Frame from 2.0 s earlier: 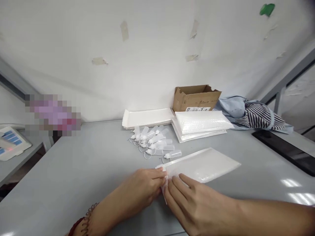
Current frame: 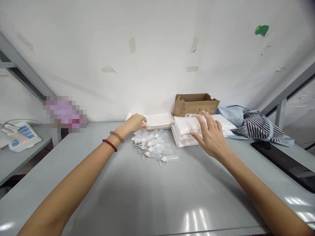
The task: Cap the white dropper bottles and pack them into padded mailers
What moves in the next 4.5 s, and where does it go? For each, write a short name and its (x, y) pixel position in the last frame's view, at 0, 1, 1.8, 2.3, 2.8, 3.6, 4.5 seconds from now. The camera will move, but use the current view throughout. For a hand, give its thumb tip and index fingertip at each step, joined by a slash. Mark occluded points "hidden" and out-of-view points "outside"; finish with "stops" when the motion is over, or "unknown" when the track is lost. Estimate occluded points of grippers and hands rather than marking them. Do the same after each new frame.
white padded mailer: (152, 119) (150, 120) (151, 120) (150, 107) (181, 189) (175, 176) (192, 172)
left hand: (146, 126)/(146, 123) (150, 127)/(148, 125) (155, 130)/(156, 125) (142, 118)/(142, 120) (186, 214)/(180, 217) (138, 178)/(137, 184) (168, 199)/(170, 199)
right hand: (191, 132)/(195, 115) (186, 136)/(190, 118) (185, 140)/(189, 120) (184, 140)/(188, 122) (182, 168)/(172, 155) (172, 193)/(160, 169) (178, 197)/(157, 175)

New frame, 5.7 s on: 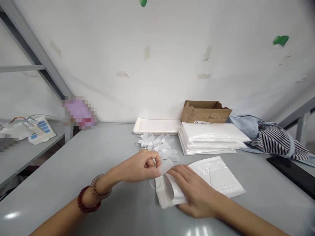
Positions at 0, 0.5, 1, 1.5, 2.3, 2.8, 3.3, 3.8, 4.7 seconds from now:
white padded mailer: (199, 181) (198, 179) (200, 178) (200, 181) (203, 184) (201, 182) (202, 181) (209, 183) (205, 177)
white dropper bottle: (164, 167) (164, 176) (166, 180) hidden hidden hidden hidden hidden hidden
white dropper bottle: hidden hidden hidden hidden (146, 144) (167, 177) hidden hidden hidden
white dropper bottle: hidden hidden hidden hidden hidden hidden hidden (144, 139) (166, 173)
left hand: (159, 173)/(156, 170) (163, 169)/(158, 179) (160, 179)/(158, 187) (165, 188)/(157, 194) (147, 143)/(147, 146) (162, 176)/(158, 182) (167, 183)/(166, 190) (146, 145)/(146, 141) (162, 179)/(159, 179)
right hand: (182, 202)/(164, 177) (180, 197)/(166, 167) (179, 193)/(167, 164) (177, 205)/(164, 170) (174, 195)/(168, 162) (172, 192)/(167, 163) (172, 197)/(165, 168) (174, 205)/(168, 162) (190, 197)/(180, 160)

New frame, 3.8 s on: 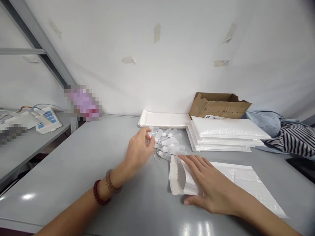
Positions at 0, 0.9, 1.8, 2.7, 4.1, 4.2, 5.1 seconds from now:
white padded mailer: (224, 184) (217, 176) (220, 189) (221, 192) (213, 184) (213, 183) (252, 178)
white dropper bottle: (151, 133) (175, 170) hidden hidden hidden hidden hidden
left hand: (154, 139)/(153, 135) (171, 176)/(167, 175) (185, 202)/(185, 207) (180, 199)/(174, 213) (175, 196)/(177, 195) (174, 196)/(176, 195) (215, 188)/(216, 209)
right hand: (184, 203)/(177, 158) (200, 195)/(189, 156) (189, 202)/(178, 171) (192, 207)/(176, 173) (186, 223)/(177, 213) (189, 221)/(178, 215) (212, 160)/(211, 165)

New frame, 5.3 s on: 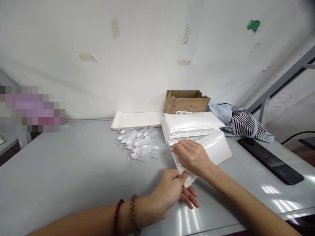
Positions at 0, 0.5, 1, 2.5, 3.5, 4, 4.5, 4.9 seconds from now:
white padded mailer: (193, 121) (193, 121) (200, 131) (196, 122) (192, 123) stops
white padded mailer: (204, 155) (209, 162) hidden (210, 159) (186, 166) stops
left hand: (184, 172)/(190, 182) (184, 176)/(184, 191) (194, 139)/(200, 132) (199, 128)/(194, 121) (117, 137)/(123, 136) (111, 135)/(117, 134) (110, 135)/(117, 133) (104, 129)/(112, 132)

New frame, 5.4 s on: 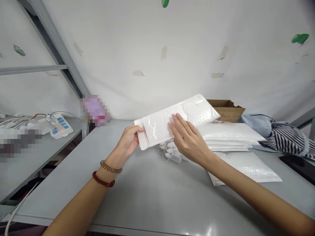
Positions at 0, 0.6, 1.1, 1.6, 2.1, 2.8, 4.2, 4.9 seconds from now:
white padded mailer: (176, 121) (208, 171) (220, 169) (220, 168) (219, 168) (218, 170) (216, 170) (215, 171)
white dropper bottle: (173, 157) hidden hidden (174, 156) (179, 161) (182, 172) hidden hidden
white dropper bottle: hidden hidden hidden hidden hidden hidden (172, 144) (177, 171)
left hand: (145, 130)/(148, 126) (177, 170)/(175, 171) (167, 154)/(168, 151) (164, 149)/(164, 154) (172, 158)/(172, 163) (182, 174)/(179, 180) (168, 152)/(166, 151) (171, 173)/(173, 174)
right hand: (178, 136)/(167, 125) (200, 180)/(179, 156) (201, 180)/(190, 161) (198, 178)/(188, 159) (197, 178)/(188, 158) (195, 179)/(186, 161) (194, 178)/(184, 162) (192, 179)/(184, 152)

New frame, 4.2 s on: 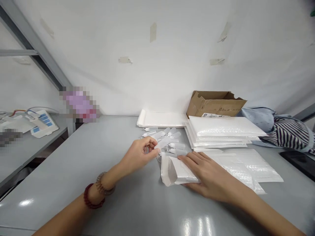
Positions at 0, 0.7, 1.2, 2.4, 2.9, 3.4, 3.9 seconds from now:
white padded mailer: (211, 170) (209, 173) (209, 177) (210, 179) (208, 174) (207, 179) (206, 178)
white dropper bottle: (163, 142) (168, 173) hidden hidden hidden hidden hidden
left hand: (159, 150)/(157, 149) (161, 175)/(163, 176) (168, 178)/(167, 190) (167, 180)/(162, 186) (164, 170)/(167, 176) (170, 184)/(166, 192) (169, 168)/(169, 174)
right hand: (186, 179)/(177, 162) (184, 180)/(176, 151) (185, 183)/(174, 152) (185, 182)/(172, 158) (184, 177)/(174, 154) (180, 183)/(172, 158) (180, 181)/(174, 155)

